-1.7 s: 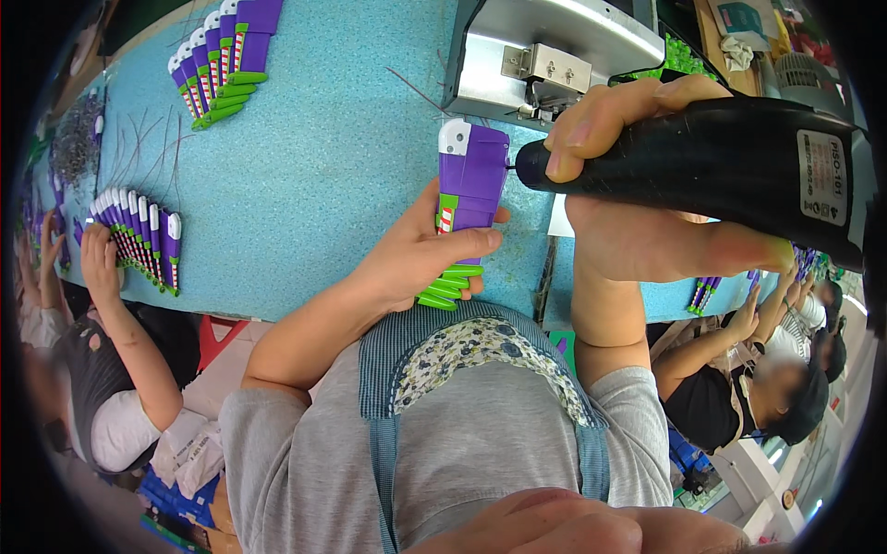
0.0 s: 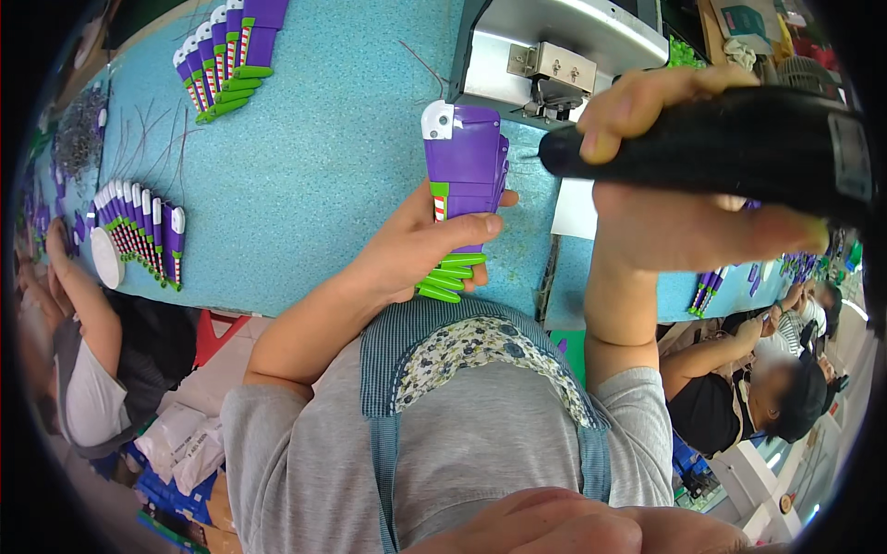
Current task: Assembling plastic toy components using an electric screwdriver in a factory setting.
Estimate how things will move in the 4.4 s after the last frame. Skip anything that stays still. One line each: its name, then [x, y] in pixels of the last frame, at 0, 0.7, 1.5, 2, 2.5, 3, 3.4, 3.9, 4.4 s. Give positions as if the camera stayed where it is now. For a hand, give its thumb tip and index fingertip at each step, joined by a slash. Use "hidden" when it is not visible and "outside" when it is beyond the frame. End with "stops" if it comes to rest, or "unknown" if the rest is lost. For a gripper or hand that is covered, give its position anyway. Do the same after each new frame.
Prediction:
black electric screwdriver: [714, 150] [686, 174] [660, 175] [653, 182] [629, 192] [619, 175] [634, 167] [624, 176] [665, 170]
bunch of four purple toy parts: [463, 194] [464, 196] outside outside outside outside outside outside hidden
bunch of four purple toy parts: [241, 44] [241, 44] [241, 44] [241, 44] [241, 44] [241, 44] [241, 44] [208, 31] [349, 122]
left hand: [500, 225]/[493, 190] [496, 230]/[489, 196] outside outside outside outside outside [268, 37]/[206, 57] [367, 139]/[335, 121]
right hand: [801, 298]/[721, 69] [757, 289]/[651, 94] [672, 209]/[636, 129] [657, 245]/[621, 132] [613, 235]/[594, 133] [569, 190]/[575, 117] [642, 222]/[589, 116] [617, 240]/[594, 119] [695, 244]/[627, 104]

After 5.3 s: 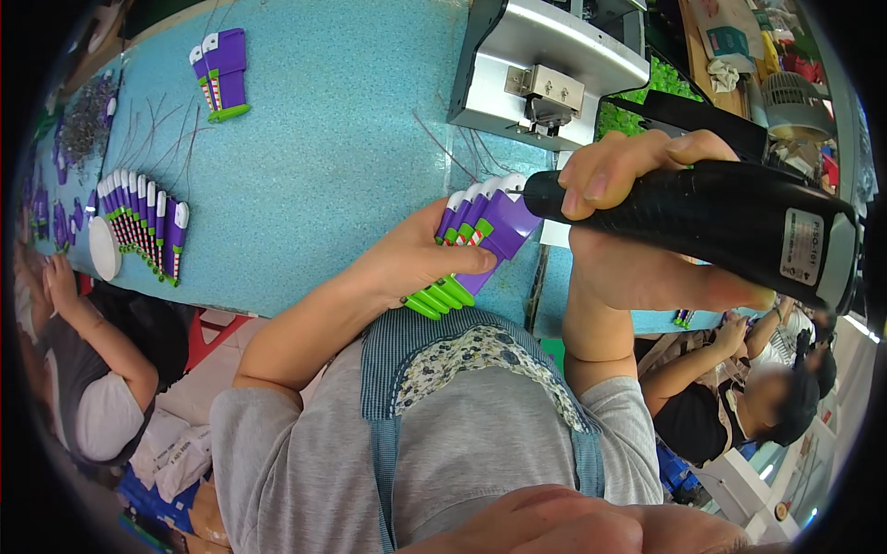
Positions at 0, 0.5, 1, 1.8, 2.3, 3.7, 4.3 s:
black electric screwdriver: [700, 222] [713, 162] [679, 184] [677, 176] [657, 167] [668, 234] [697, 187]
bunch of four purple toy parts: [471, 242] [483, 230] [485, 239] [490, 235] [489, 233] [487, 215] [471, 216]
left hand: [496, 260]/[491, 218] [505, 249]/[497, 209] [510, 256]/[509, 211] [515, 251]/[510, 205] [516, 253]/[511, 207] [516, 251]/[501, 206] [497, 251]/[482, 218]
right hand: [764, 326]/[685, 125] [796, 290]/[733, 76] [754, 293]/[657, 104] [772, 273]/[669, 84] [754, 274]/[637, 80] [738, 341]/[683, 159] [778, 307]/[725, 93]

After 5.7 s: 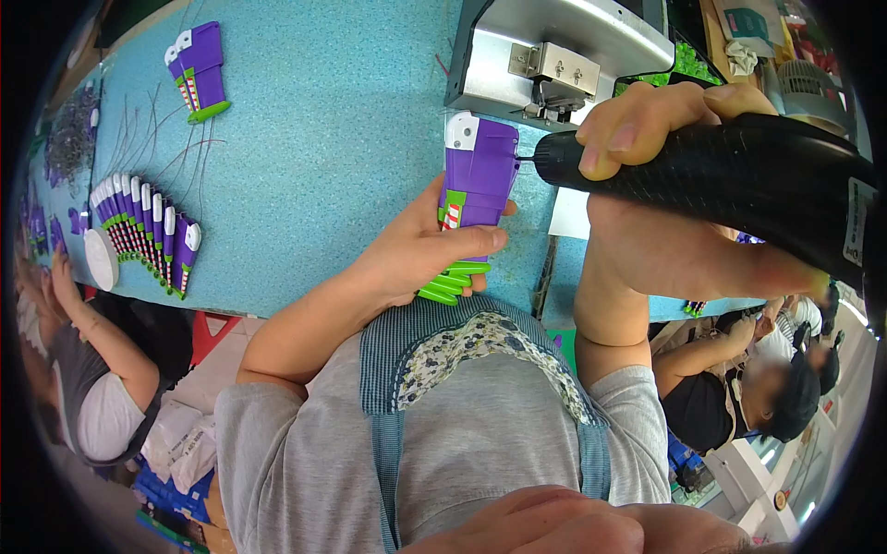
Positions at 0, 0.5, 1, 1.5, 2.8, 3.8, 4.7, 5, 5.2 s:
black electric screwdriver: [718, 177] [710, 178] [723, 144] [708, 179] [677, 179] [656, 213] stops
bunch of four purple toy parts: [474, 199] [468, 201] [471, 201] [462, 196] [457, 197] [445, 189] outside outside outside
left hand: [507, 239]/[491, 197] [503, 240]/[486, 195] [502, 235]/[497, 202] [500, 229]/[492, 197] [492, 228]/[489, 195] [426, 219]/[398, 147] unknown
right hand: [797, 319]/[727, 89] [784, 317]/[707, 87] [824, 306]/[757, 38] [797, 313]/[702, 74] [763, 293]/[637, 86] [709, 285]/[634, 142] [702, 277]/[638, 162] [698, 283]/[637, 157] [694, 282]/[630, 150]

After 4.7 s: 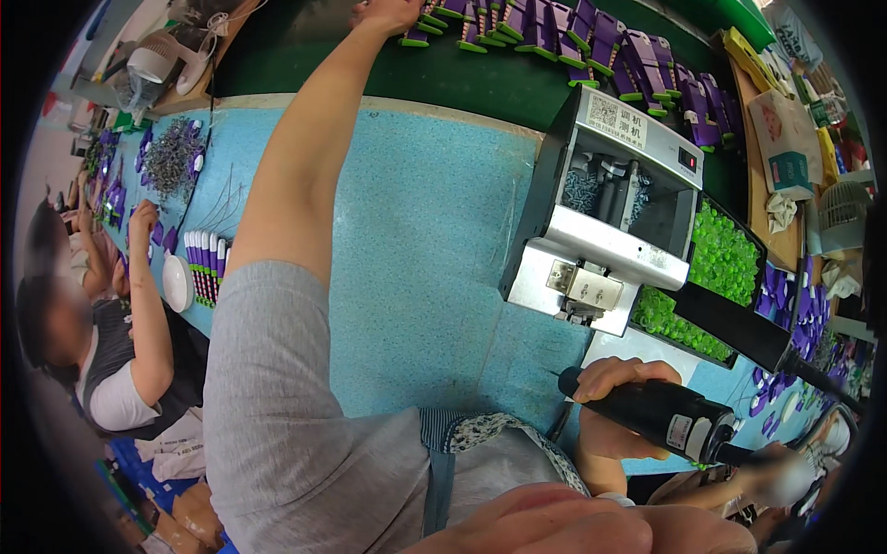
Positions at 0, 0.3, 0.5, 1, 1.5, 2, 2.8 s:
black electric screwdriver: [649, 411] [647, 414] [648, 411] [628, 414] [653, 419] [707, 387] [645, 451]
bunch of four purple toy parts: [413, 14] [377, 27] [377, 27] [377, 27] hidden hidden hidden
pair of purple toy parts: [296, 200] [296, 200] [296, 200] [293, 186] [465, 368] [504, 394] [511, 394]
left hand: outside [377, 15]/outside [319, 150]/[268, 135] [306, 156]/[255, 146] [470, 364]/[450, 345] [523, 397]/[522, 374] [536, 389]/[537, 369]
right hand: [666, 465]/[643, 365] [665, 466]/[644, 360] [662, 466]/[641, 352] [632, 469]/[619, 356] [671, 475]/[652, 358] [735, 477]/[721, 327] [692, 524]/[652, 395]

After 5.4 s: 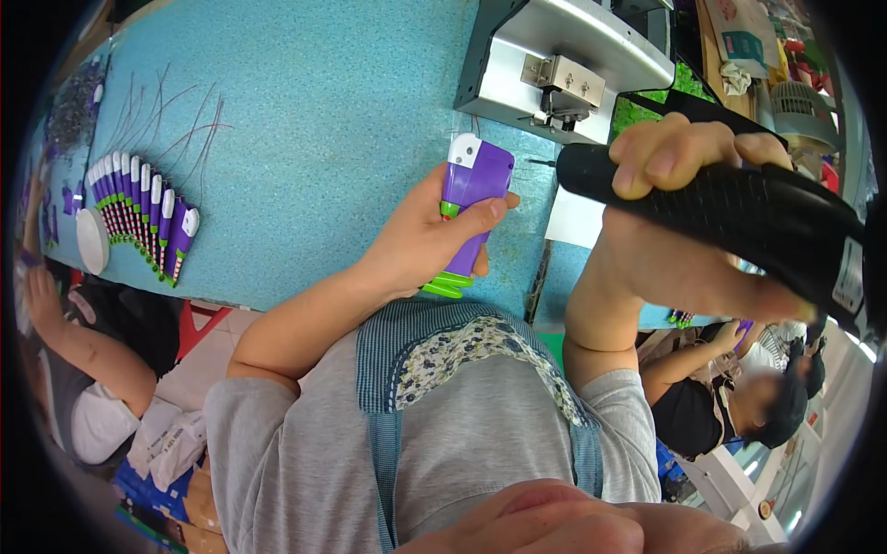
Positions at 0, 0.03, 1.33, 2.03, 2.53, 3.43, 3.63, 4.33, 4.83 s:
black electric screwdriver: [721, 212] [720, 218] [704, 212] [715, 224] [657, 192] [633, 204] [636, 202] [647, 208] [597, 196]
pair of purple toy parts: [470, 212] [470, 213] [469, 205] [413, 184] outside hidden hidden hidden hidden
pair of purple toy parts: [179, 242] [179, 242] [179, 242] [179, 242] [178, 239] [178, 233] [190, 220] [318, 232] [426, 266]
left hand: [503, 203]/[494, 184] [504, 205]/[495, 186] [501, 196]/[497, 181] [447, 169]/[442, 151] outside [193, 249]/[160, 211] [209, 226]/[180, 203] [335, 227]/[281, 170] [446, 296]/[474, 209]
right hand: [786, 336]/[766, 125] [785, 343]/[762, 128] [773, 322]/[719, 119] [779, 334]/[743, 133] [689, 252]/[627, 142] [652, 257]/[607, 137] [655, 259]/[610, 135] [667, 264]/[612, 138] [497, 248]/[549, 135]

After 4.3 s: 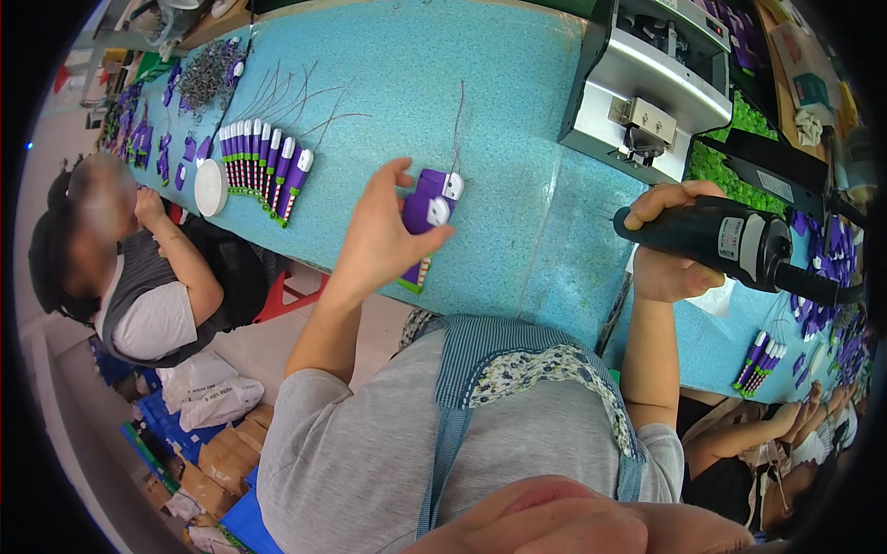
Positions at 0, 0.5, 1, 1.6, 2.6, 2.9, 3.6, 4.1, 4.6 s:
black electric screwdriver: [707, 234] [663, 218] [748, 213] [752, 250] [752, 203] [720, 247] [763, 175] [710, 210] [764, 157]
pair of purple toy parts: [428, 226] [518, 253] [483, 193] [560, 245] [564, 235] [567, 237] [578, 247] stops
left hand: [444, 226]/[406, 169] [525, 277]/[560, 216] [522, 201]/[521, 162] [594, 239]/[593, 200] [597, 233]/[594, 203] [599, 235]/[591, 205] [610, 245]/[605, 216] [614, 261]/[609, 229] [614, 243]/[605, 231]
right hand: [720, 284]/[682, 172] [575, 250]/[627, 163] [720, 247]/[712, 137] [794, 377]/[751, 159] [828, 314]/[756, 122] [775, 378]/[723, 162] [838, 296]/[763, 94] [778, 337]/[704, 122] [838, 286]/[758, 80]

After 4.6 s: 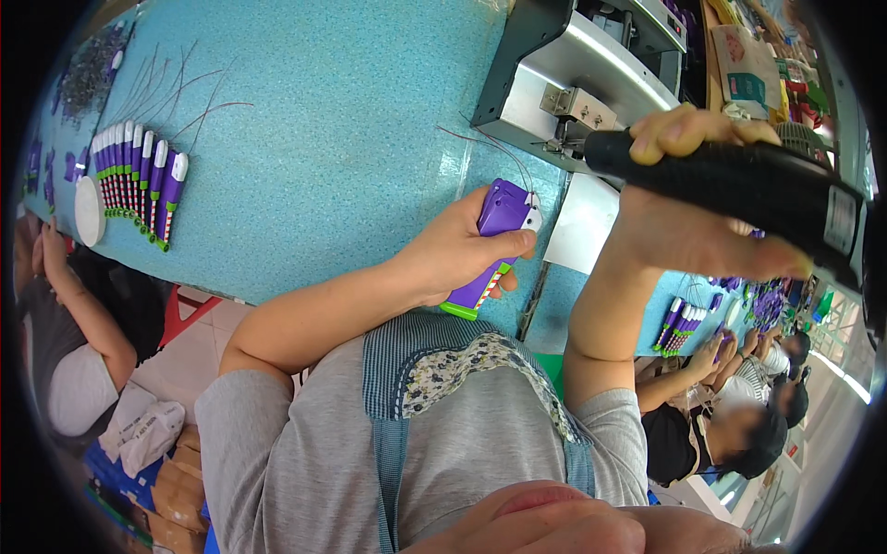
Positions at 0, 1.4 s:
black electric screwdriver: [735, 184] [691, 275]
pair of purple toy parts: [495, 247] [430, 68]
left hand: [538, 237]/[524, 221] [461, 29]/[441, 62]
right hand: [788, 306]/[753, 115] [732, 339]/[711, 222]

